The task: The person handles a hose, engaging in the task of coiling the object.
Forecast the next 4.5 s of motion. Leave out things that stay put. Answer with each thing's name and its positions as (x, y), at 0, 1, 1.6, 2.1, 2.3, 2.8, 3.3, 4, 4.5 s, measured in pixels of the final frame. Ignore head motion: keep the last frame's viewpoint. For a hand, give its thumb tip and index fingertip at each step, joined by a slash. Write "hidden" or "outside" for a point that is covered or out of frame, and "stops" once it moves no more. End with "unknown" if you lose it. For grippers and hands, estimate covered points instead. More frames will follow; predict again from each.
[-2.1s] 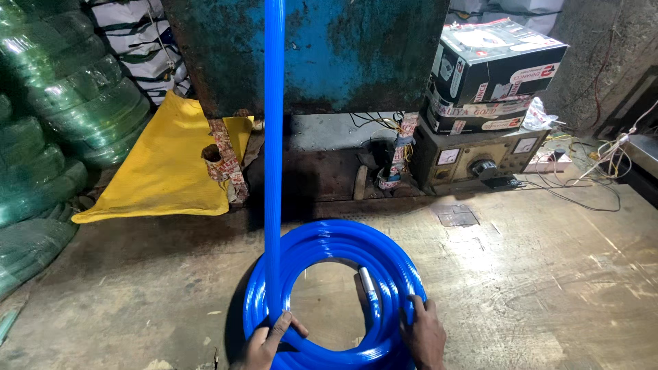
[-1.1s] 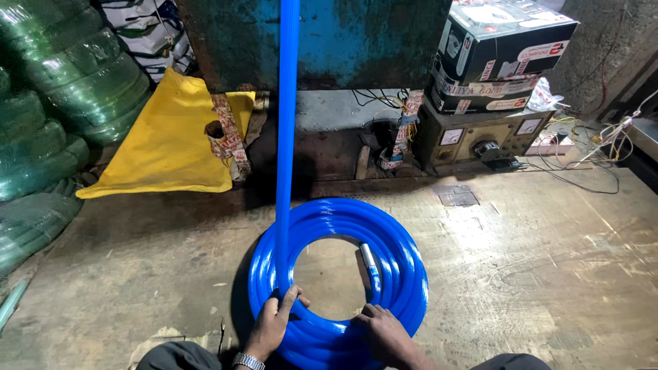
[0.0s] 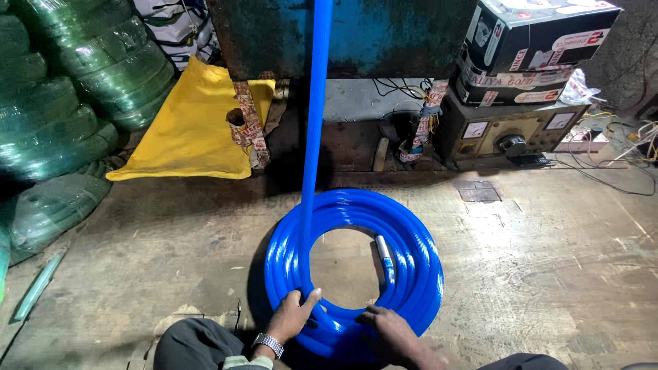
left hand: (319, 289)/(319, 308) (285, 252)/(284, 262) (288, 255)/(284, 253) (288, 248)/(285, 243) (287, 249)/(283, 246) (293, 256)/(282, 245) (292, 258)/(283, 249) (291, 259)/(286, 246) (290, 259)/(287, 238)
right hand: (361, 335)/(355, 321) (364, 338)/(358, 332) (321, 331)/(321, 314) (323, 331)/(321, 314) (315, 325)/(317, 308) (303, 314)/(304, 298) (303, 313)/(303, 296) (306, 311)/(300, 294) (330, 147)/(329, 129)

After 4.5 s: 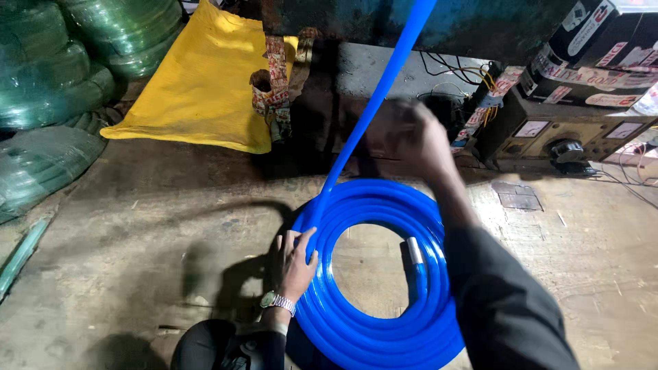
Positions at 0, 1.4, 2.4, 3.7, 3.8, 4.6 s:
right hand: (391, 133)/(391, 111) (474, 144)/(478, 137) (445, 182)/(457, 181) (444, 200)/(454, 201) (442, 203)/(453, 205) (483, 195)/(506, 166)

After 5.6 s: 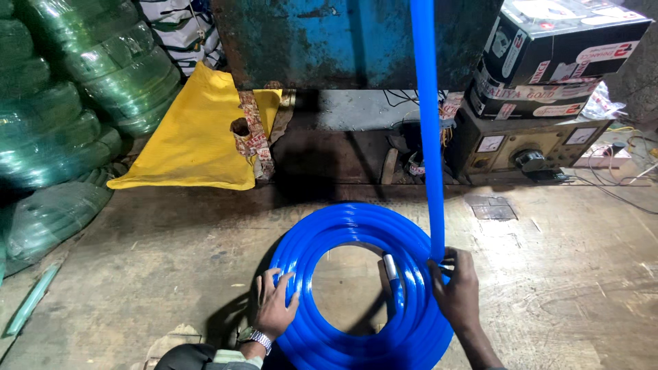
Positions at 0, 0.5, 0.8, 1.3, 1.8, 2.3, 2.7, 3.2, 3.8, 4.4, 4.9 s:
blue hose: (356, 224) (356, 225) (356, 226) (361, 219) (378, 210) (357, 228) (349, 228) (348, 226) stops
left hand: (295, 295)/(293, 275) (301, 300)/(306, 292) (314, 303)/(319, 300) (381, 244)/(382, 253) (405, 228)/(407, 219) (413, 286)/(417, 288) (419, 294)/(421, 291) (355, 288)/(357, 306) (357, 294)/(365, 316) (343, 296)/(353, 314) (339, 298)/(350, 315)
right hand: (429, 263)/(441, 254) (423, 276)/(437, 267) (418, 283)/(427, 273) (412, 293)/(419, 280) (411, 294)/(418, 280) (440, 297)/(440, 273) (427, 282)/(420, 285) (418, 286)/(428, 274) (424, 281)/(435, 274) (418, 287)/(429, 280) (417, 288)/(427, 277)

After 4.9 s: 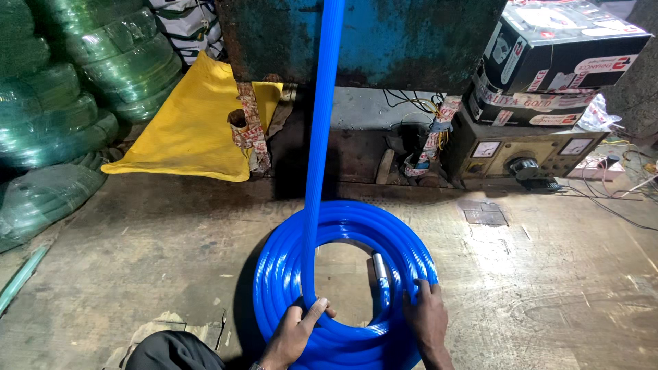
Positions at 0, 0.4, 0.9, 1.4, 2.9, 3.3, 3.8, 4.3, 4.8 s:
left hand: (324, 298)/(334, 315) (320, 301)/(330, 316) (320, 307)/(331, 323) (309, 292)/(308, 291) (287, 279)/(289, 274) (288, 279)/(283, 272) (291, 281)/(280, 263) stops
right hand: (404, 291)/(415, 282) (407, 292)/(415, 282) (359, 338)/(356, 326) (366, 350)/(356, 335) (399, 335)/(384, 330) (403, 333)/(389, 335) (349, 355)/(345, 348) (392, 346)/(375, 345) (319, 343)/(320, 333)

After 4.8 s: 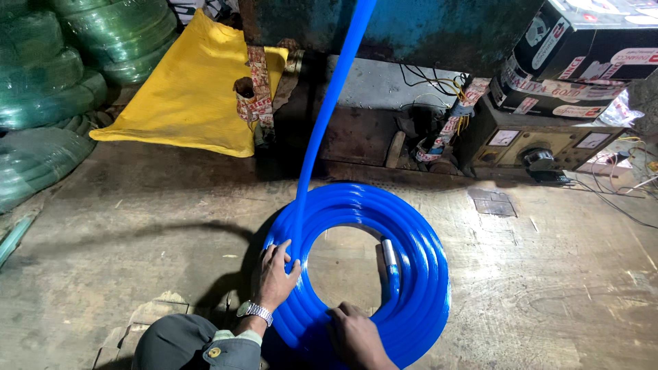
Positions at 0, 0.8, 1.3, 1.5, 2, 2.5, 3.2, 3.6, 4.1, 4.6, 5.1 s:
left hand: (296, 262)/(289, 240) (295, 262)/(290, 240) (299, 254)/(301, 246) (296, 254)/(301, 246) (295, 255)/(300, 240) (291, 255)/(298, 236) (294, 257)/(302, 242) (296, 256)/(302, 241) (296, 256)/(300, 240) (286, 251)/(293, 236) (302, 279)/(299, 252)
right hand: (326, 322)/(327, 312) (303, 299)/(300, 288) (360, 134)/(360, 107) (353, 65)/(394, 23) (343, 102)/(356, 100) (428, 156)/(431, 151) (432, 192)/(439, 185) (429, 201)/(438, 201) (418, 211)/(433, 213) (413, 218)/(428, 220) (426, 218)/(439, 211)

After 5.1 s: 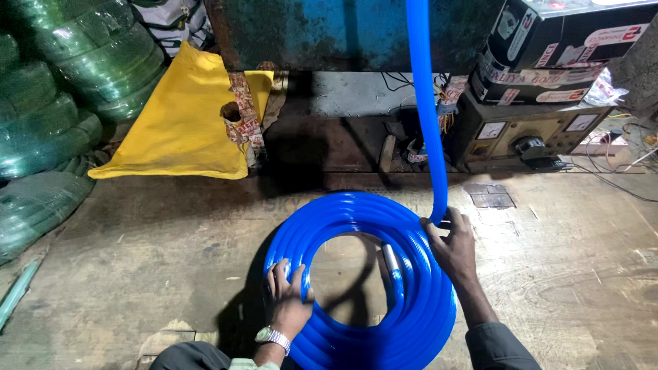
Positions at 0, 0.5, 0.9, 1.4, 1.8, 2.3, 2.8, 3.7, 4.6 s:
left hand: (309, 293)/(304, 266) (305, 295)/(303, 266) (293, 282)/(301, 265) (298, 278)/(304, 260) (308, 300)/(324, 292) (318, 327)/(328, 327) (312, 301)/(320, 307) (380, 296)/(374, 274) (317, 279)/(328, 282)
right hand: (423, 220)/(435, 211) (439, 237)/(446, 231) (439, 251)/(445, 243) (436, 265)/(443, 255) (434, 271)/(443, 264) (430, 276)/(439, 271) (433, 280)/(437, 266) (421, 283)/(429, 258) (410, 274)/(420, 259)

